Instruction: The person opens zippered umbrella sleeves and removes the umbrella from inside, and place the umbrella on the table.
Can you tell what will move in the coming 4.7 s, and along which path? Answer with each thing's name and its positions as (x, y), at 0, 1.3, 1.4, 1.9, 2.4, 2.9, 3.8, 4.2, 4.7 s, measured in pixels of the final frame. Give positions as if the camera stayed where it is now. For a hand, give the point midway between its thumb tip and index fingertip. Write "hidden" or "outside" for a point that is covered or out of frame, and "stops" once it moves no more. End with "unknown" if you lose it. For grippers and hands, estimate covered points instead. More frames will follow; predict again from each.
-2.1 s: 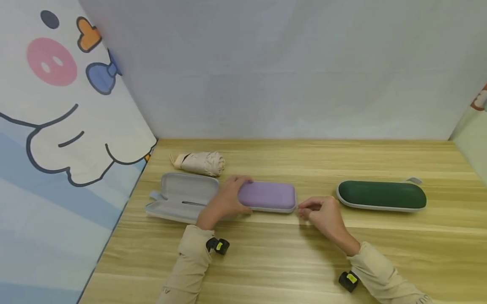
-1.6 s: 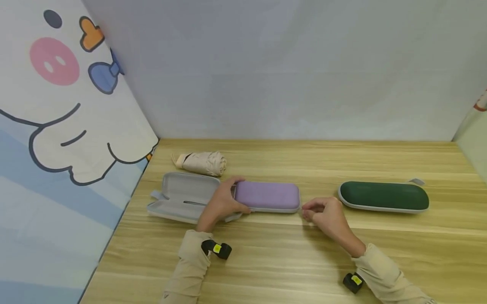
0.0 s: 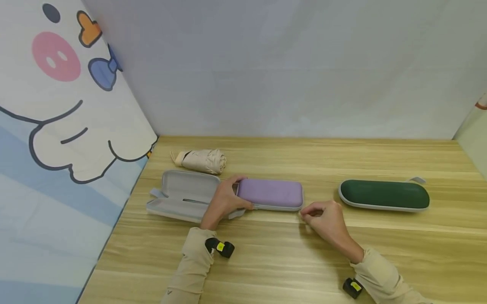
right hand: (295, 212) (280, 212) (279, 212) (275, 212) (273, 210) (269, 210) (260, 210) stops

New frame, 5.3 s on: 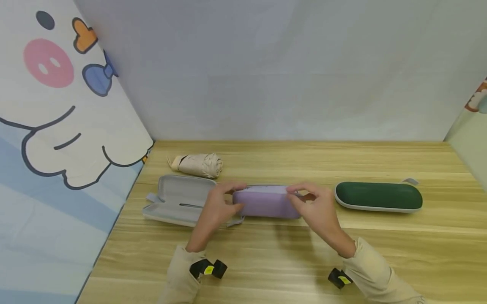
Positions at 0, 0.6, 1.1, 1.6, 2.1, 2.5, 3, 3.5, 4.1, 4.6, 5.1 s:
purple zippered umbrella case: (267, 203) (268, 212) (269, 215) (268, 217) (268, 216) (267, 216) (268, 215) (268, 215) (266, 214) stops
folded lavender umbrella: hidden (267, 199) (267, 199) (268, 198) (268, 200) (268, 199) (268, 198) (269, 199) (273, 198) (276, 190) (277, 173)
left hand: (242, 194) (241, 208) (241, 222) (242, 232) (240, 231) stops
right hand: (281, 191) (292, 186) (285, 194) (283, 198) (282, 200) (281, 198) (280, 198) (283, 196) (291, 195) (296, 188) (297, 172)

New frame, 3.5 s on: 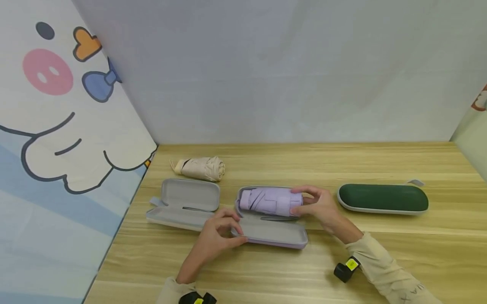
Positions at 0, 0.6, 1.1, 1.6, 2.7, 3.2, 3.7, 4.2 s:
folded lavender umbrella: (271, 202) (275, 201) (277, 193) (279, 176) (274, 164) (272, 167) (270, 171) (269, 172)
right hand: (285, 199) (293, 198) (298, 191) (299, 174) (288, 162) (284, 166) (282, 168) (282, 169)

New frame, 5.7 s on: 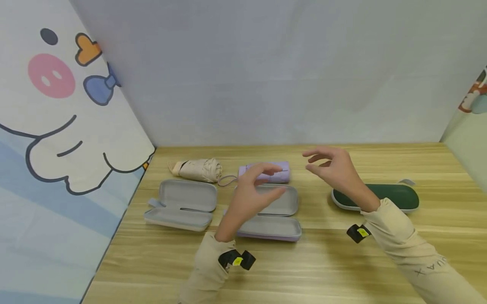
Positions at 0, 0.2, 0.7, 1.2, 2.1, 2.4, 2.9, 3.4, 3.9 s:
left hand: (279, 178) (287, 177) (305, 175) (324, 178) (342, 189) (344, 191) stops
right hand: (298, 160) (306, 162) (328, 165) (351, 166) (398, 176) (402, 180) (393, 182) (393, 187) (392, 188)

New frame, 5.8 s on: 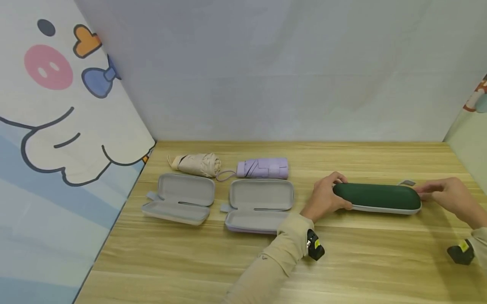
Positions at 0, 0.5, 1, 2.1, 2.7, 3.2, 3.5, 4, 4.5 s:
right hand: (406, 190) (406, 194) (406, 198) (410, 208) (408, 210) (406, 212) (402, 212) (400, 212) (398, 212)

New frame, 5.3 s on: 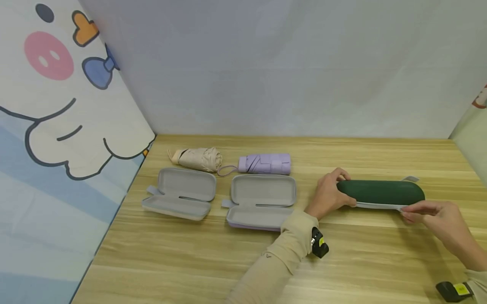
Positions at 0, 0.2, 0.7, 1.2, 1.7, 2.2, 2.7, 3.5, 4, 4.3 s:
dark green zippered umbrella case: (380, 194) (380, 194) (380, 194) (380, 194) (380, 194) (379, 195) (377, 195) (374, 196) (370, 195) (367, 192)
right hand: (393, 209) (390, 209) (380, 207) (373, 207) (367, 207) (364, 208) (356, 209) (353, 212) stops

